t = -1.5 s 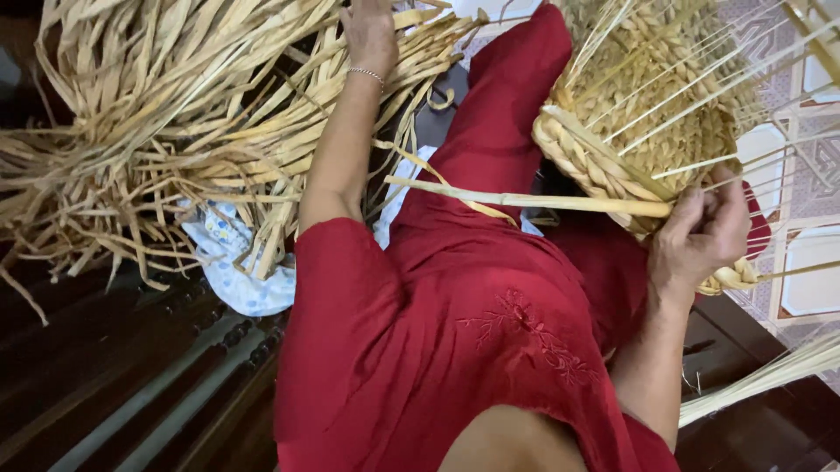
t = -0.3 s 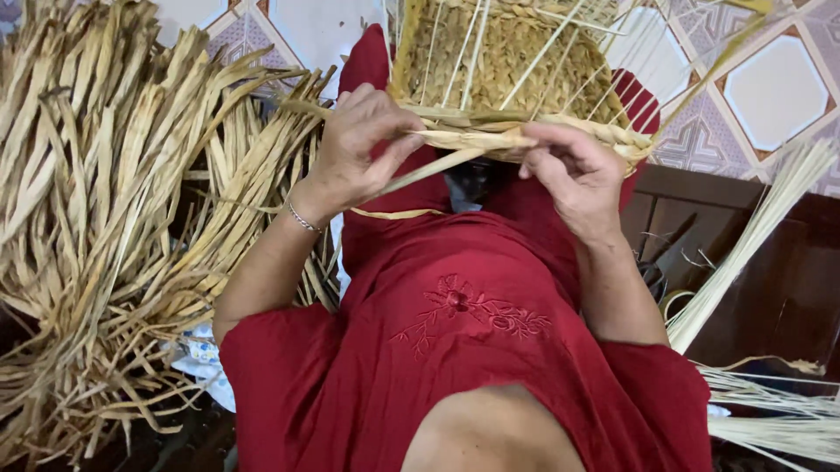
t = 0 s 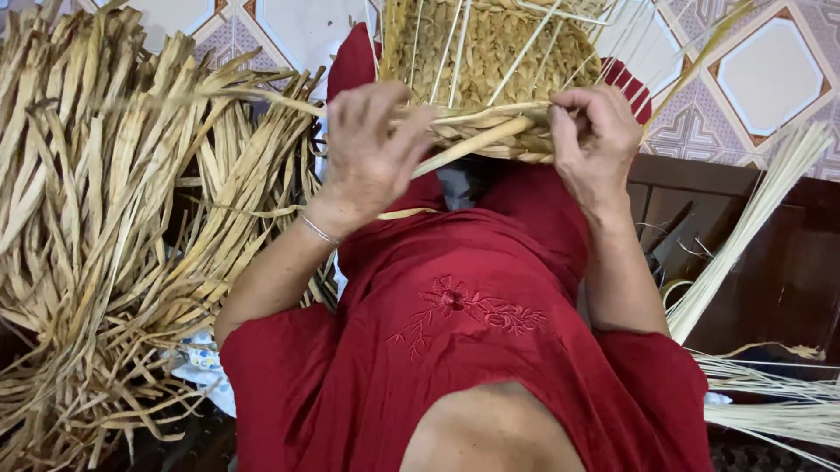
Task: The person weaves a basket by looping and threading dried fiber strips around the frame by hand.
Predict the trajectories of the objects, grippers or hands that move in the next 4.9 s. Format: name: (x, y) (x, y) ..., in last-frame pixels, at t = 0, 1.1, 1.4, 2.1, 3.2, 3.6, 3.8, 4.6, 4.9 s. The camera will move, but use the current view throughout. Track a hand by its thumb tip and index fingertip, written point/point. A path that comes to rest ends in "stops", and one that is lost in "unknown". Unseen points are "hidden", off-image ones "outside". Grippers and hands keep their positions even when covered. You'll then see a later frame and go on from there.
woven fiber basket: (496, 72) (502, 79) (502, 77) (502, 74) (494, 92) (498, 90) (498, 86) (511, 85) (514, 85)
dried fiber strip: (322, 110) (384, 128) (354, 112) (497, 49) hidden hidden hidden hidden hidden
left hand: (434, 139)/(427, 126) (422, 168)/(438, 132) (441, 109)/(442, 101) (487, 99)/(486, 102) (431, 164)/(426, 137) (425, 102)/(419, 96) (441, 136)/(441, 116) (443, 150)/(457, 144) (420, 125)/(415, 102)
right hand: (556, 111)/(555, 104) (519, 112)/(514, 105) (515, 120)/(507, 107) (527, 116)/(519, 105) (486, 99)/(474, 84) (467, 118)/(463, 104) (483, 107)/(483, 99) (484, 102)/(483, 96) (474, 113)/(481, 113)

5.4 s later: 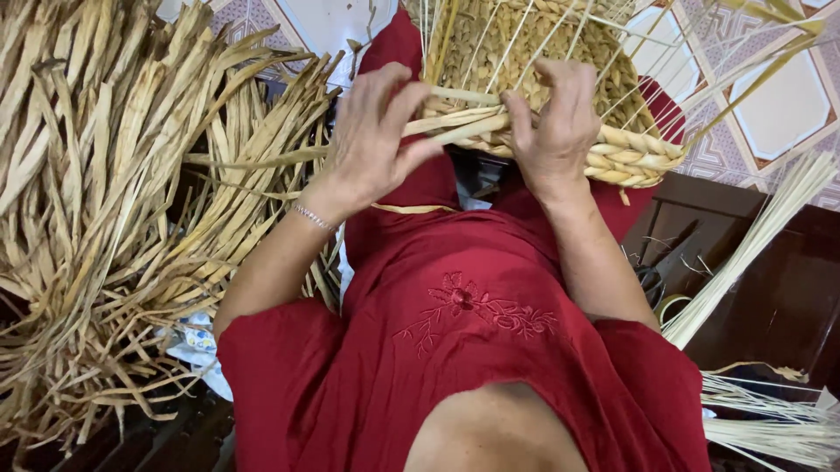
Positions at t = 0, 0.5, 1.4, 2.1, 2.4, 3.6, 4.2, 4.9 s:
woven fiber basket: (545, 84) (541, 85) (541, 88) (538, 96) (532, 91) (536, 92) (498, 99) (504, 83)
left hand: (436, 141)/(424, 103) (447, 103)/(449, 88) (471, 112)/(468, 111) (448, 142)/(426, 114) (422, 155)/(429, 133) (405, 112)/(442, 120) (433, 125)/(424, 121) (269, 50)/(273, 51)
right hand: (513, 83)/(526, 73) (493, 115)/(490, 99) (507, 99)/(507, 85) (484, 85)/(498, 59) (472, 108)/(462, 92) (468, 95)/(468, 79) (465, 104)/(463, 107) (480, 105)/(478, 103)

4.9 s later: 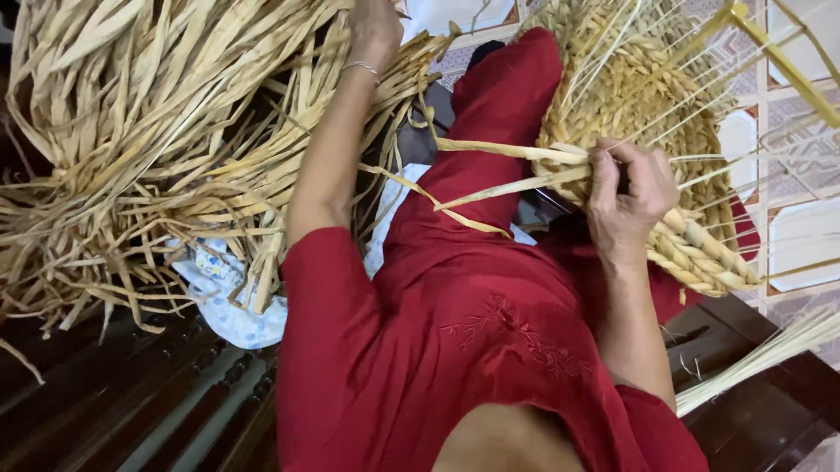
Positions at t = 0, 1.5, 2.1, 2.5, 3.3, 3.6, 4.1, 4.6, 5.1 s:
woven fiber basket: (643, 138) (673, 151) (679, 152) (668, 149) (651, 149) (657, 150) (663, 148) (695, 110) (632, 120)
golden dried fiber strip: hidden (478, 84) (534, 127) (626, 68) (476, 140) (480, 127) (560, 34) outside (638, 98)
left hand: (387, 8)/(390, 10) (584, 149)/(584, 131) (527, 119)/(535, 106) (565, 117)/(579, 93) (490, 69)/(505, 71) (479, 131)/(469, 130) (522, 47)/(526, 10) outside (516, 20)/outside
right hand: (607, 148)/(609, 146) (602, 152)/(606, 155) (584, 139)/(594, 115) (603, 132)/(621, 113) (569, 120)/(585, 94) (570, 121)/(576, 103) (589, 113)/(596, 108) outside (782, 216)/(809, 195)

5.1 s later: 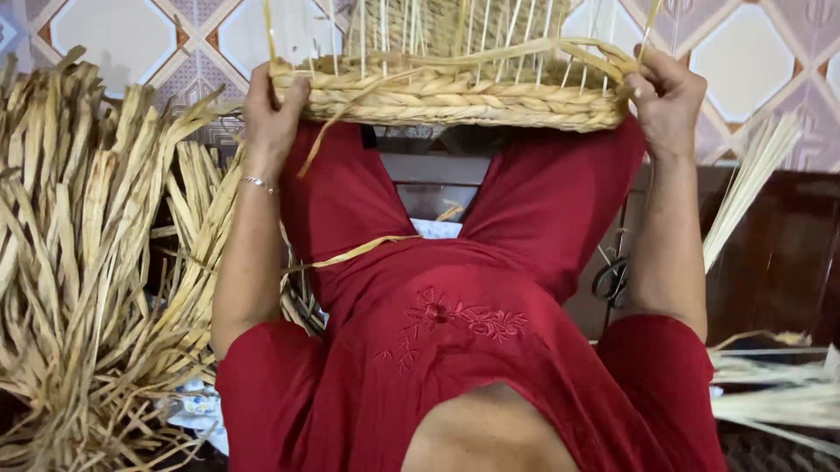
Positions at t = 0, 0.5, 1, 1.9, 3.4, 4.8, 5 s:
woven fiber basket: (449, 85) (444, 107) (431, 101) (436, 97) (435, 94) (456, 111) (461, 109)
golden dried fiber strip: (453, 62) (458, 97) (452, 97) (450, 96) (427, 155) (518, 203) (520, 208)
left hand: (301, 76)/(282, 60) (300, 110)/(277, 87) (518, 153)/(532, 132) (553, 157)/(575, 115) (559, 106)/(561, 97) (226, 164)/(228, 171) (228, 192)/(221, 186)
right hand: (634, 75)/(640, 45) (604, 111)/(605, 100) (593, 103)/(592, 99) (580, 105)/(580, 102) (583, 112)/(580, 99) (605, 113)/(601, 110) (613, 125)/(612, 121)

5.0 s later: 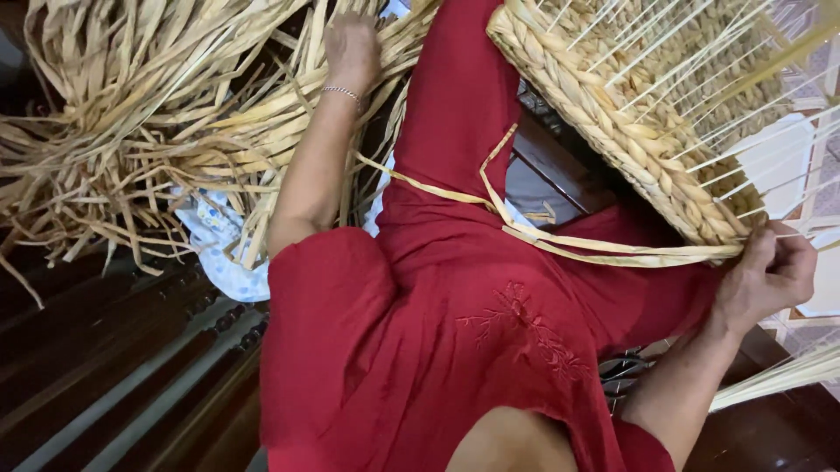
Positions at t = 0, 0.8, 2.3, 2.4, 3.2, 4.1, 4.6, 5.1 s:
woven fiber basket: (637, 125) (649, 107) (670, 104) (674, 105) (657, 107) (661, 108) (658, 108) (666, 110)
small bunch of dried fiber strips: (295, 105) (417, 59) (527, 65) stops
left hand: (369, 39)/(367, 28) (520, 63)/(533, 29) (723, 211)/(774, 212) (688, 217)/(741, 231) (735, 170)/(765, 149) (682, 143)/(737, 128) (614, 161)/(651, 148) (609, 180)/(621, 171)
right hand: (763, 240)/(766, 236) (774, 223)/(777, 216) (778, 203)/(834, 193) (781, 202)/(805, 182) (752, 211)/(758, 196) (738, 194)/(730, 203) (758, 191)/(753, 196) (734, 207)/(741, 188)

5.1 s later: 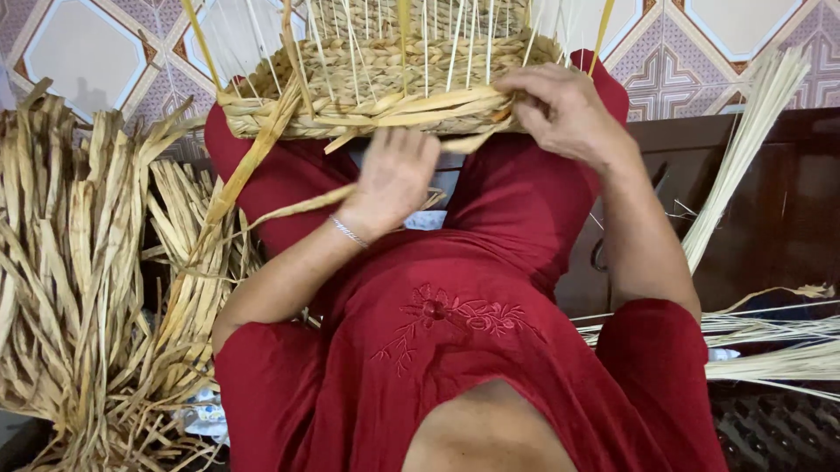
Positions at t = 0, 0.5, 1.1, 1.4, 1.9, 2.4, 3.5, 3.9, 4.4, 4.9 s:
left hand: (422, 161)/(424, 148) (479, 131)/(491, 106) (463, 89)/(473, 84) (458, 125)/(477, 99) (401, 132)/(396, 135) (446, 170)/(492, 153) (453, 106)/(464, 116) (421, 95)/(419, 77) (420, 154)/(419, 125) (430, 105)/(434, 99)
right hand: (517, 103)/(503, 88) (523, 87)/(518, 88) (508, 85)/(506, 75) (491, 80)/(494, 84) (498, 77)/(500, 92) (480, 74)/(480, 79) (488, 74)/(489, 61) (480, 80)/(483, 85) (487, 64)/(474, 65) (469, 87)/(467, 85)

